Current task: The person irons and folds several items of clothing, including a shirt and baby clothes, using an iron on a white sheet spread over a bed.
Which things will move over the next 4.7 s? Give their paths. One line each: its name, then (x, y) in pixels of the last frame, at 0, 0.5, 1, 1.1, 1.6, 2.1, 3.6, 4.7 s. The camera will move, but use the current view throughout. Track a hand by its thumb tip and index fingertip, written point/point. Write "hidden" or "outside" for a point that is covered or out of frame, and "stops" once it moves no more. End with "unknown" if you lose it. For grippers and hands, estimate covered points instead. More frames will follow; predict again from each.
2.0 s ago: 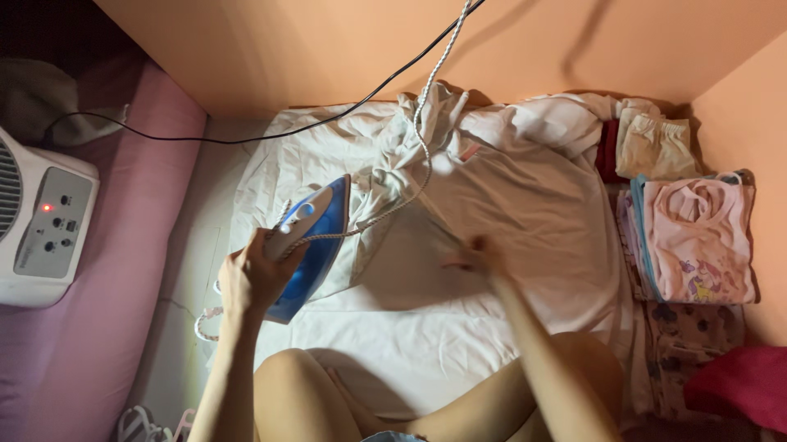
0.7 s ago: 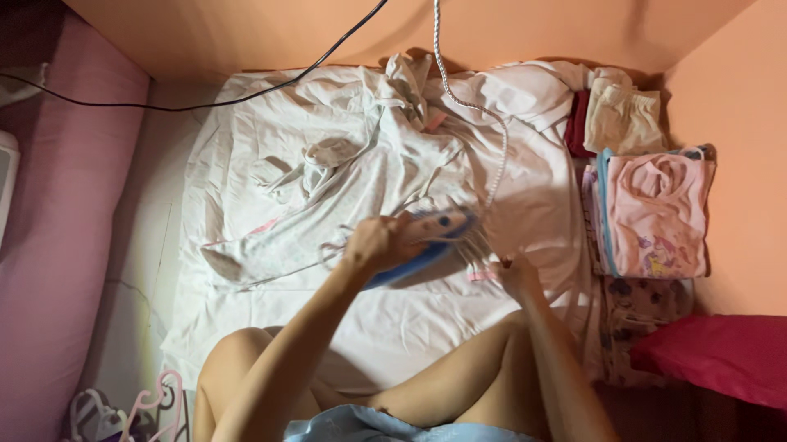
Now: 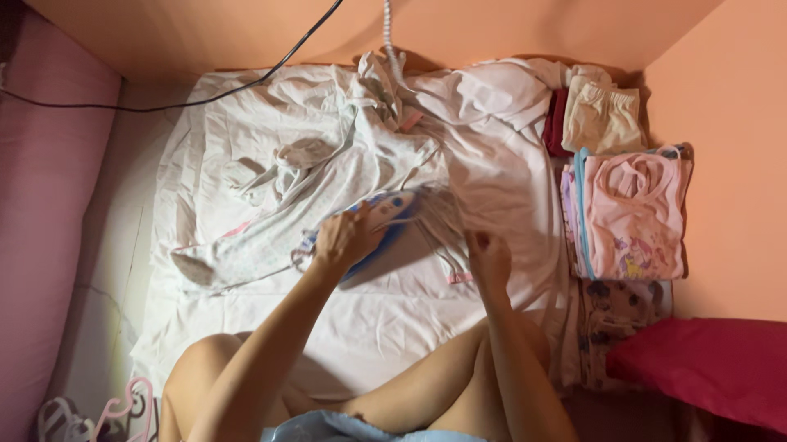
blue and white iron: (360, 231) (387, 221) (406, 174) (414, 192) (419, 233) (436, 252) (451, 228) (374, 227)
floral baby onesie with pink trim: (350, 182) (353, 170) (362, 169) (361, 173) (367, 184) (354, 190) stops
left hand: (389, 226)/(368, 209) (409, 209)/(390, 194) (429, 163)/(409, 159) (435, 176)/(418, 168) (432, 235)/(423, 214) (451, 265)/(462, 246) (470, 228)/(462, 216) (397, 218)/(381, 204)
right hand: (468, 233)/(477, 238) (477, 218)/(484, 219) (470, 254)/(484, 258) (477, 251)/(486, 260) (486, 268)/(491, 269) (522, 286)/(535, 277) (521, 288)/(539, 281) (525, 276)/(541, 269)

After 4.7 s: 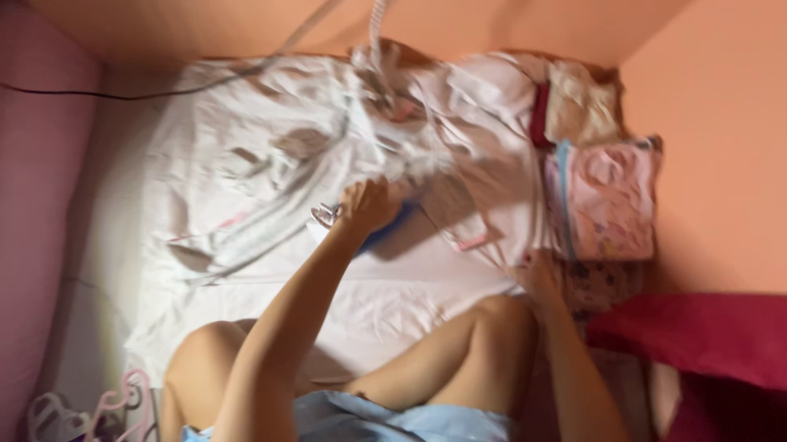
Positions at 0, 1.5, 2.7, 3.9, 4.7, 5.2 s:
blue and white iron: (375, 211) (119, 217) stops
floral baby onesie with pink trim: (344, 166) (320, 183) (354, 313) (374, 249) (402, 384) (401, 362)
left hand: (399, 202)/(383, 189) (151, 263)/(74, 277) (309, 261)/(294, 262) (408, 223)/(404, 223) (149, 118)/(177, 121) (266, 101)/(240, 86)
right hand: (518, 265)/(533, 259) (453, 179)/(459, 189) (392, 262)/(401, 251) (421, 229)/(411, 232) (563, 218)/(558, 221) (564, 189)/(565, 177)

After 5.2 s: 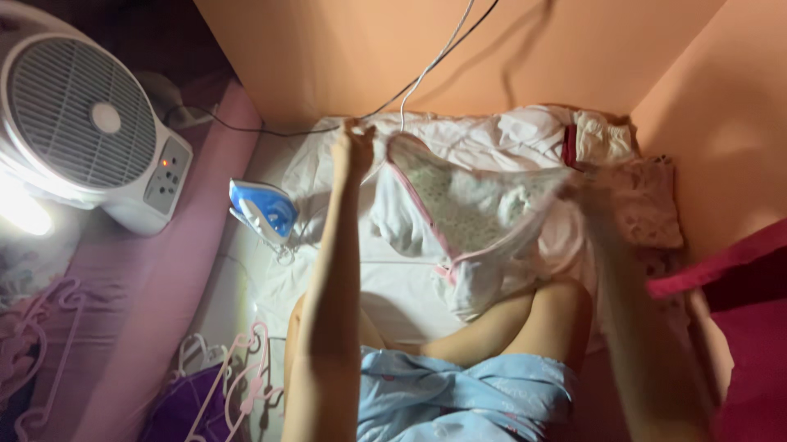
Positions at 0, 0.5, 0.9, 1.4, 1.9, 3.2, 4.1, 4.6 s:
floral baby onesie with pink trim: (470, 225) (462, 236) (463, 232) (457, 236) (461, 239) (452, 226) (458, 234) (460, 227)
left hand: (373, 127)/(357, 122) (436, 257)/(433, 266) (459, 270)/(455, 279) (401, 208)/(408, 215) (381, 197)/(390, 201) (412, 225)/(413, 221) (397, 216)/(399, 215) (438, 247)/(430, 265)
right hand: (569, 167)/(570, 163) (455, 277)/(455, 272) (473, 274)/(466, 268) (481, 271)/(485, 258) (465, 268)/(462, 262) (509, 273)/(509, 273) (497, 295)/(500, 274) (462, 253)/(460, 243)

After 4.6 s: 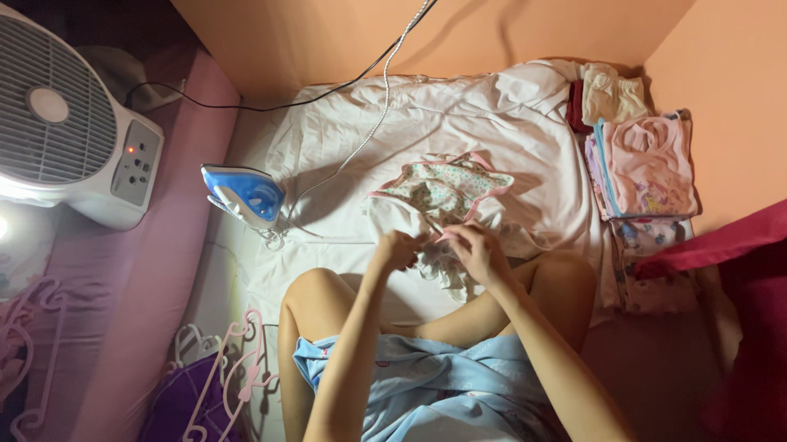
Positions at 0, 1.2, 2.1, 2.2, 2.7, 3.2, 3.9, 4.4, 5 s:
floral baby onesie with pink trim: (449, 211) (418, 229) (438, 228) (444, 226) (488, 246) (449, 257) (401, 219) (435, 264) (435, 268)
left hand: (427, 233)/(419, 252) (332, 201)/(328, 212) (473, 278)/(488, 260) (479, 284)/(496, 264) (500, 322)/(503, 305) (435, 185)/(435, 180) (324, 132)/(345, 134) (456, 211)/(450, 193) (427, 195)/(443, 191)
right hand: (451, 241)/(448, 230) (430, 328)/(425, 322) (445, 233)/(443, 229) (450, 219)/(447, 214) (479, 196)/(476, 189) (502, 212)/(502, 202) (677, 158)/(683, 142) (474, 161)/(492, 156) (464, 200)/(461, 191)

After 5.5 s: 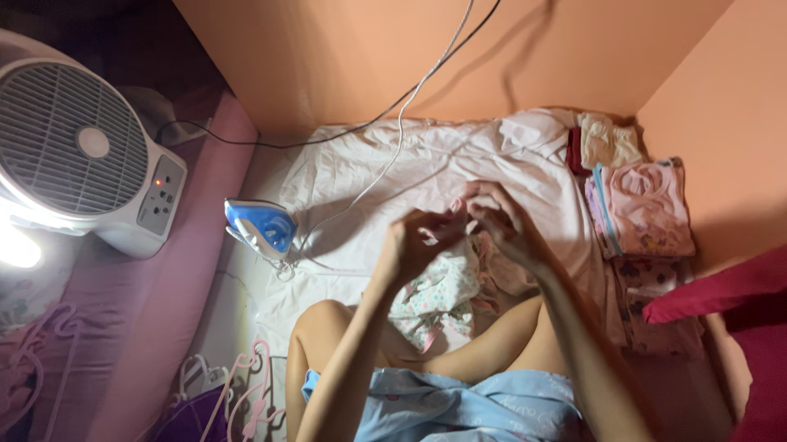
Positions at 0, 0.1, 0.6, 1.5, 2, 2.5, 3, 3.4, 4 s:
floral baby onesie with pink trim: (449, 289) (440, 281) (406, 268) (416, 257) (426, 271) (420, 273) (422, 274) (428, 284) (467, 285)
left hand: (447, 233)/(443, 223) (411, 213)/(422, 213) (179, 237)/(182, 232) (450, 272)/(457, 250) (453, 235)/(463, 228) (455, 221)/(463, 215) (456, 186)/(460, 180) (478, 175)/(478, 169) (406, 269)/(404, 263)
right hand: (477, 209)/(470, 195) (494, 203)/(486, 196) (469, 263)/(470, 253) (487, 192)/(487, 194) (382, 321)/(385, 330) (433, 314)/(438, 279) (441, 335)/(436, 339) (440, 382)/(441, 387) (593, 204)/(599, 207)

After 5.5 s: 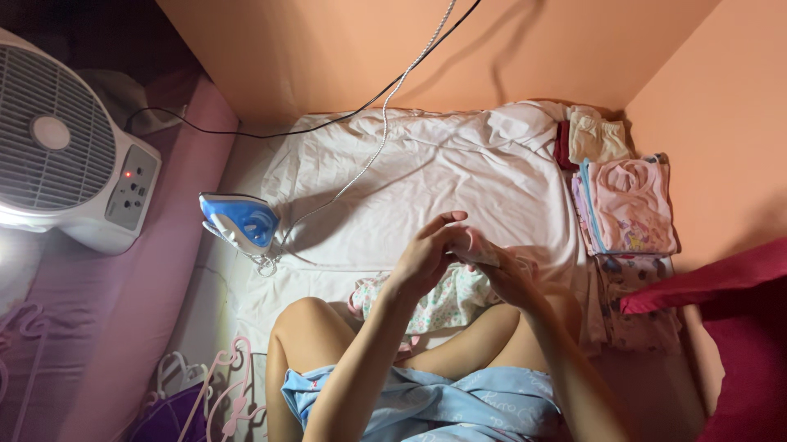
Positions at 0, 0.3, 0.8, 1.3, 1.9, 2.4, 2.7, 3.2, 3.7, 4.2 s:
floral baby onesie with pink trim: (449, 297) (441, 287) (464, 294) (420, 231) (487, 162) (598, 109) (602, 171) (496, 241) (487, 246) (495, 234)
left hand: (456, 226)/(465, 220) (446, 227)/(451, 220) (407, 280)/(405, 277) (349, 185)/(341, 169) (332, 151)/(333, 129) (339, 90)/(353, 85) (354, 217)/(355, 209) (341, 263)/(340, 259) (333, 283)/(327, 279) (456, 213)/(450, 193)
right hand: (477, 261)/(472, 245) (490, 250)/(482, 242) (533, 287)/(552, 256) (522, 158)/(516, 149) (706, 8)/(716, 5) (550, 133)/(552, 140) (578, 134)/(577, 144) (559, 239)/(561, 234) (482, 209)/(483, 200) (440, 207)/(437, 183)

